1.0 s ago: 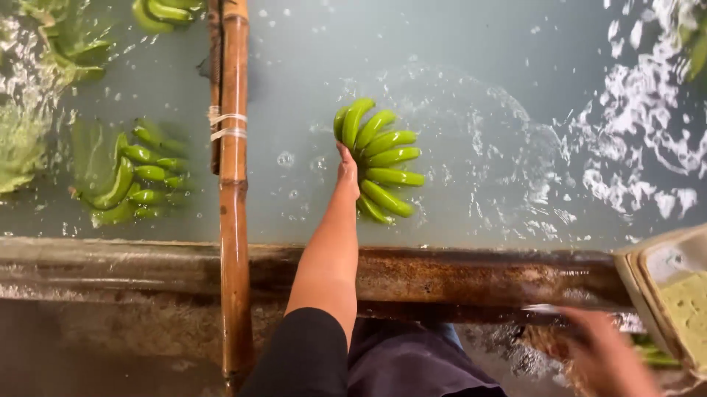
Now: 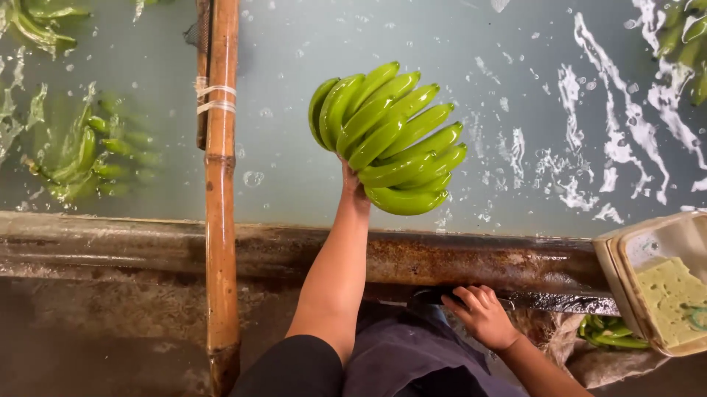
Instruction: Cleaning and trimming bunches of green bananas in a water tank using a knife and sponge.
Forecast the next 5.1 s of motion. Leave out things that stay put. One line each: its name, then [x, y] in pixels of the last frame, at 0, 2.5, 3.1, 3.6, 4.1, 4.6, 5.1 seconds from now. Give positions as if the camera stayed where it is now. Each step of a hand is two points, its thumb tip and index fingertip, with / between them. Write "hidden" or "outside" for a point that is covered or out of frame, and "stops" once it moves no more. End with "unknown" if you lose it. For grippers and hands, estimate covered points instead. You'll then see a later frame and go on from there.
bunch of green bananas: hidden [396, 169] [378, 180] [370, 188] [374, 203] [331, 182] [160, 97]
small green ring tool: [695, 316] hidden [427, 138] [415, 151] [389, 166] [551, 249] outside
right hand: [465, 310]/[445, 294] [654, 216]/[642, 221] [420, 139]/[420, 127] [407, 151]/[407, 137] [389, 184]/[398, 149] [417, 170]/[424, 150] [535, 239]/[539, 244]

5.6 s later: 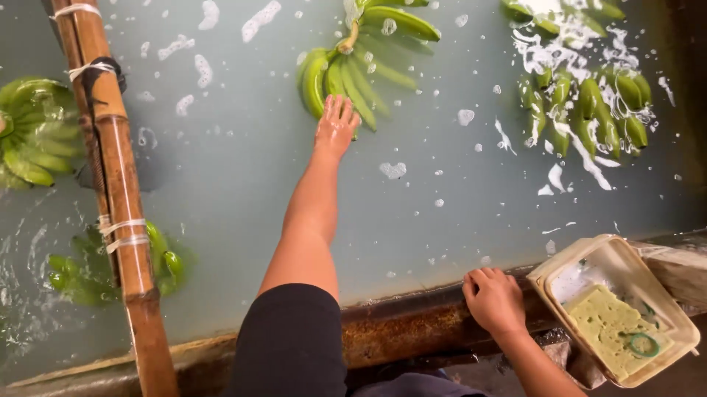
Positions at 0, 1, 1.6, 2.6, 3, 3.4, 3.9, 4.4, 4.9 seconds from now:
bunch of green bananas: [359, 66] [381, 157] [365, 186] [350, 184] [343, 182] [324, 187] [336, 207] [320, 208] [320, 208]
left hand: [346, 129]/[354, 113] [396, 186]/[378, 173] [327, 173]/[342, 185] [313, 189]/[338, 180] [324, 186]/[323, 182] [312, 208]/[313, 202] [330, 218]/[337, 219] [331, 223]/[333, 223] [336, 229]/[335, 228]
right hand: [466, 279]/[471, 282] [467, 279]/[472, 283] [474, 281]/[480, 285] [481, 281]/[488, 286] [480, 283]/[485, 285] [423, 387]/[422, 371] [423, 374]/[423, 371] [380, 270]/[355, 243] [373, 264]/[351, 234]

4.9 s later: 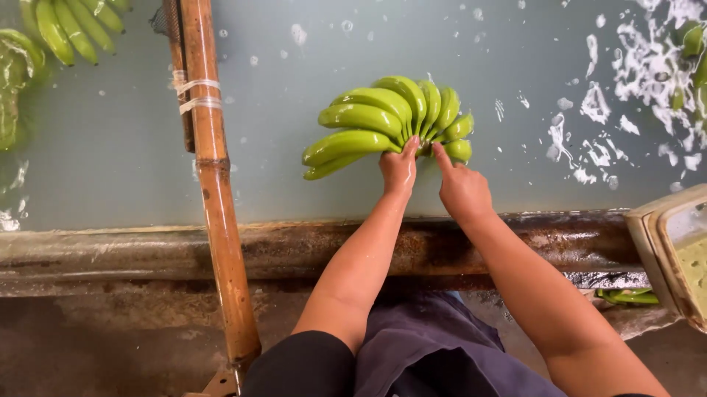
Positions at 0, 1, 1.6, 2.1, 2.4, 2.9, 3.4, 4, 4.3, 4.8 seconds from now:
bunch of green bananas: [387, 124] [349, 112] [350, 113] [307, 118] [120, 66] stops
bunch of green bananas: hidden outside outside outside outside outside outside [467, 56] [452, 74] [440, 90]
curved black knife: hidden [415, 155] hidden hidden hidden [555, 34] [501, 76] [526, 187] [533, 193] [537, 196]
single green banana: hidden [396, 150] [603, 331] [693, 297] hidden hidden hidden hidden hidden hidden
left hand: [415, 138]/[410, 139] [348, 126]/[348, 129] [310, 148]/[309, 136] [316, 153]/[312, 139] [363, 187]/[355, 175] [354, 199]/[353, 191] [361, 200]/[360, 195] [381, 158]/[382, 154] [442, 125]/[436, 96] [433, 100]/[415, 98]
right hand: [453, 176]/[437, 142] [403, 172]/[415, 156] [614, 357]/[609, 341] [657, 338]/[672, 343] [545, 226]/[536, 214] [525, 32]/[540, 11] [489, 69]/[486, 60] [531, 188]/[532, 171] [541, 191]/[545, 185] [540, 195]/[544, 187]

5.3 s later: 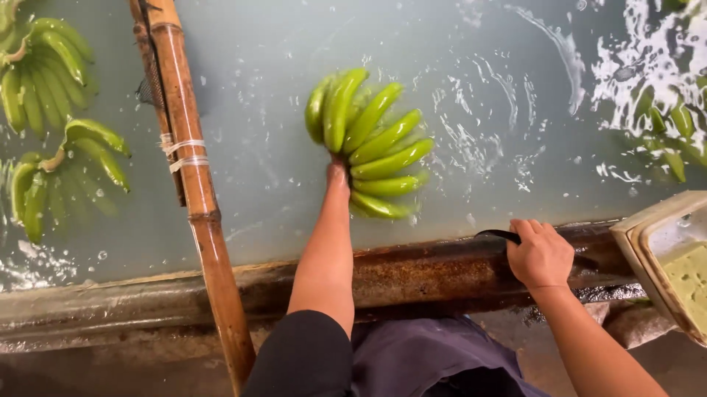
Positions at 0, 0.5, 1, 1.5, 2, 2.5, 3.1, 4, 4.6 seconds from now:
bunch of green bananas: [370, 143] [357, 144] [357, 132] [361, 129] [359, 139] [369, 124] [362, 138] stops
curved black knife: [508, 235] [513, 234] [511, 231] [509, 229] [401, 142] [420, 174] [461, 123] [486, 127] [542, 157]
single green banana: hidden hidden hidden hidden hidden hidden [460, 76] [503, 96] [512, 130]
left hand: [335, 147]/[347, 148] [324, 146]/[343, 138] [321, 134]/[340, 137] [351, 150]/[352, 152] [381, 164]/[367, 175] [397, 168]/[393, 170] [384, 188]/[368, 177] [379, 184]/[363, 180] [378, 185]/[362, 174]
right hand: [512, 234]/[513, 224] [518, 229]/[517, 223] [518, 230]/[518, 224] [511, 231]/[514, 222] [412, 150]/[407, 154] [404, 151]/[405, 160] [438, 139]/[456, 122] [471, 130]/[489, 117] [571, 122]/[546, 121]

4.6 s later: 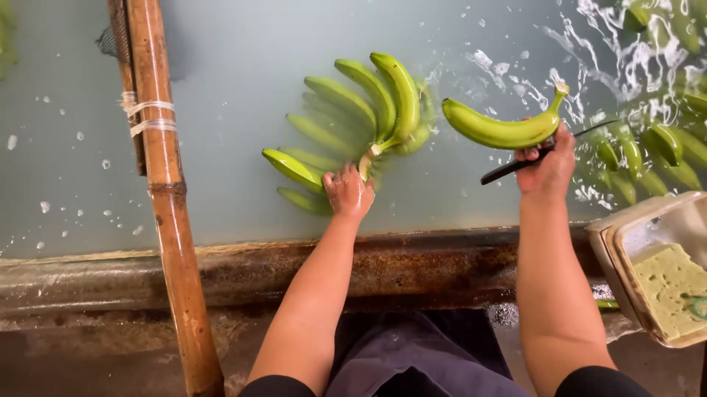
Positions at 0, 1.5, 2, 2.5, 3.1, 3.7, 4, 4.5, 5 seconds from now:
bunch of green bananas: [353, 132] [365, 128] [375, 134] [367, 120] [377, 131] [355, 133] [351, 129] [349, 126] [355, 131]
curved black knife: [536, 158] [657, 396] [525, 299] [390, 154] [442, 166] [381, 179] [376, 175] [380, 169] [473, 131]
single green banana: [506, 130] [640, 310] hidden hidden hidden hidden hidden hidden hidden
left hand: [370, 180]/[354, 168] [351, 176]/[343, 148] [310, 170]/[298, 175] [319, 167]/[305, 164] [359, 164]/[365, 166] [350, 175]/[354, 175] [349, 171]/[351, 170] [349, 168]/[351, 163] [356, 172]/[361, 170]
right hand: [565, 124]/[541, 122] [689, 376]/[685, 379] [503, 304]/[502, 292] [379, 166]/[386, 153] [443, 173]/[436, 154] [391, 191]/[383, 174] [384, 185]/[379, 169] [401, 178]/[380, 167] [435, 97]/[449, 76]

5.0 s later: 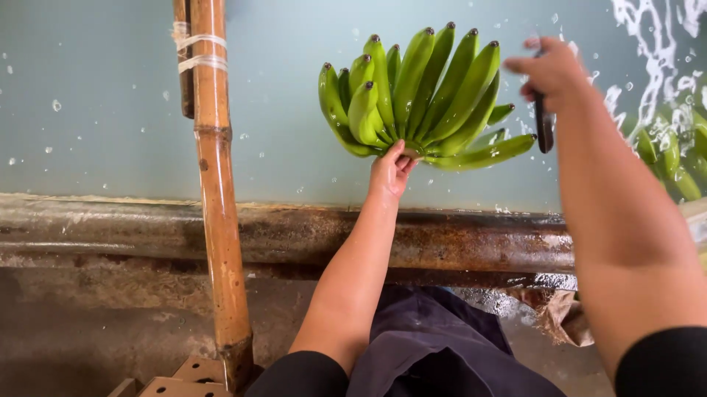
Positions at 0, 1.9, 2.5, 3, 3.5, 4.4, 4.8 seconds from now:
bunch of green bananas: [414, 97] [413, 119] [253, 100] [80, 75] stops
bunch of green bananas: hidden hidden outside outside outside outside [457, 18]
curved black knife: [542, 110] [629, 390] [604, 389] [563, 222] [511, 12] [507, 72] [516, 189]
single green banana: hidden [580, 366] [643, 341] hidden hidden hidden hidden
left hand: [400, 143]/[404, 142] [352, 97]/[373, 90] [213, 114]/[219, 120] [341, 188]/[333, 175] [342, 196]/[336, 190] [346, 186]/[343, 189] [368, 137]/[368, 133]
right hand: [510, 69]/[525, 49] [606, 380]/[597, 390] [648, 377]/[636, 377] [538, 253]/[520, 244] outside [492, 65]/[474, 53] [529, 193]/[523, 176]

